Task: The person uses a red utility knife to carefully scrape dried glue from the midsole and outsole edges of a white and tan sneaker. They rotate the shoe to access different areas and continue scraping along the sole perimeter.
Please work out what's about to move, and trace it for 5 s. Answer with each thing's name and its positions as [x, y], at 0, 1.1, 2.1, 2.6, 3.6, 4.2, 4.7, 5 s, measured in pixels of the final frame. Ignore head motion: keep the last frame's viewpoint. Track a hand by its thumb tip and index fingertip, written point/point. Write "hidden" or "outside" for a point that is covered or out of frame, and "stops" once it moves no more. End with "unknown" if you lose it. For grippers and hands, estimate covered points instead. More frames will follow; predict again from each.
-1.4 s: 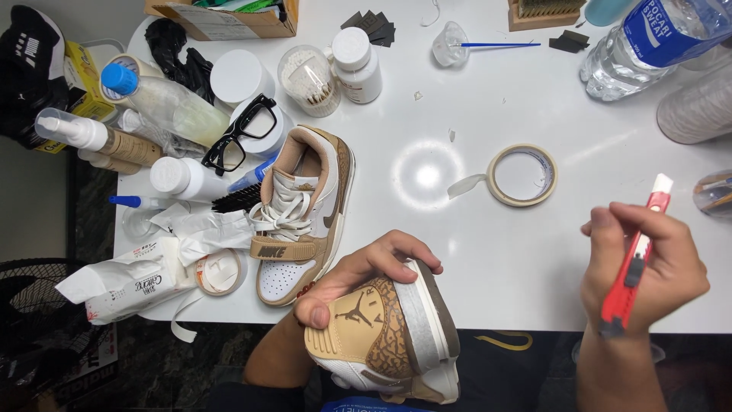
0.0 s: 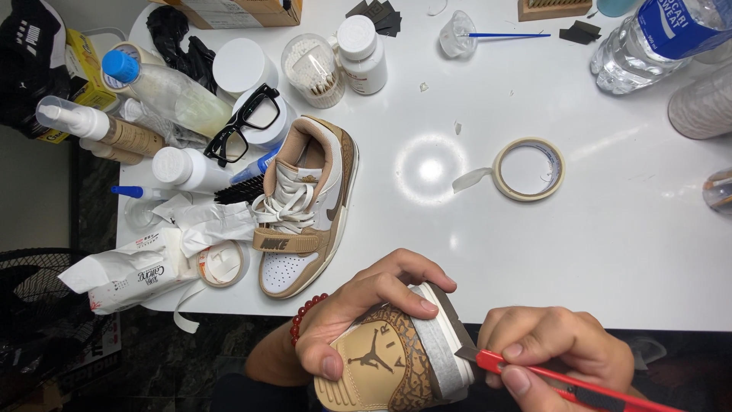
white and tan sneaker: [391, 357] [394, 355] [394, 354] [395, 352] [387, 342] [394, 319] [376, 328] [363, 335]
red utility knife: [566, 383] [576, 352] [569, 346] [525, 358] [584, 256] [609, 186] [608, 172] [613, 175]
left hand: [331, 366]/[428, 312] [330, 361]/[427, 310] [329, 360]/[426, 306] [335, 352]/[429, 301] [317, 326]/[420, 290] [329, 285]/[419, 256] [312, 286]/[402, 261] [294, 294]/[386, 268]
right hand: [506, 365]/[513, 356] [517, 339]/[516, 335] [511, 337]/[507, 326] [459, 349]/[472, 333] [517, 219]/[542, 218] [562, 159]/[582, 150] [587, 152]/[602, 148] [594, 154]/[602, 150]

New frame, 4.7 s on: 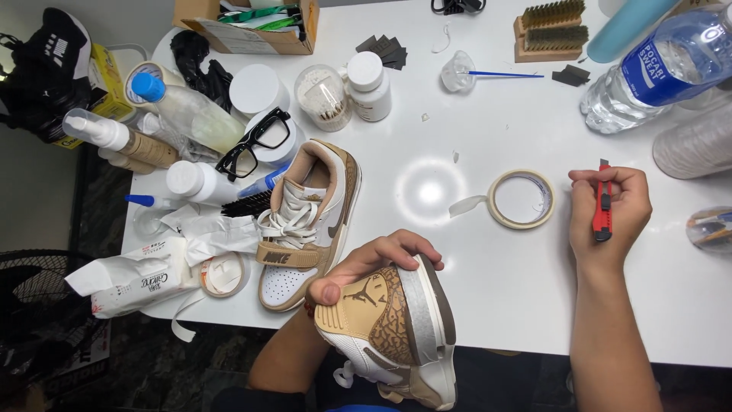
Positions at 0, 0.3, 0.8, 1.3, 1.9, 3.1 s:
white and tan sneaker: [387, 332] [375, 337] [366, 358] [392, 353] [421, 244] [437, 211]
red utility knife: [603, 203] [608, 206] [608, 204] [604, 207] [597, 243] [632, 278]
left hand: [329, 288]/[412, 271] [312, 294]/[398, 276] [301, 314]/[386, 283] [315, 315]/[385, 242] [370, 162]/[397, 159] [385, 145]/[407, 145]
right hand: [583, 184]/[597, 180] [590, 185]/[597, 182] [592, 191]/[605, 187] [590, 186]/[601, 186] [579, 235]/[592, 220] [478, 352]/[551, 291]

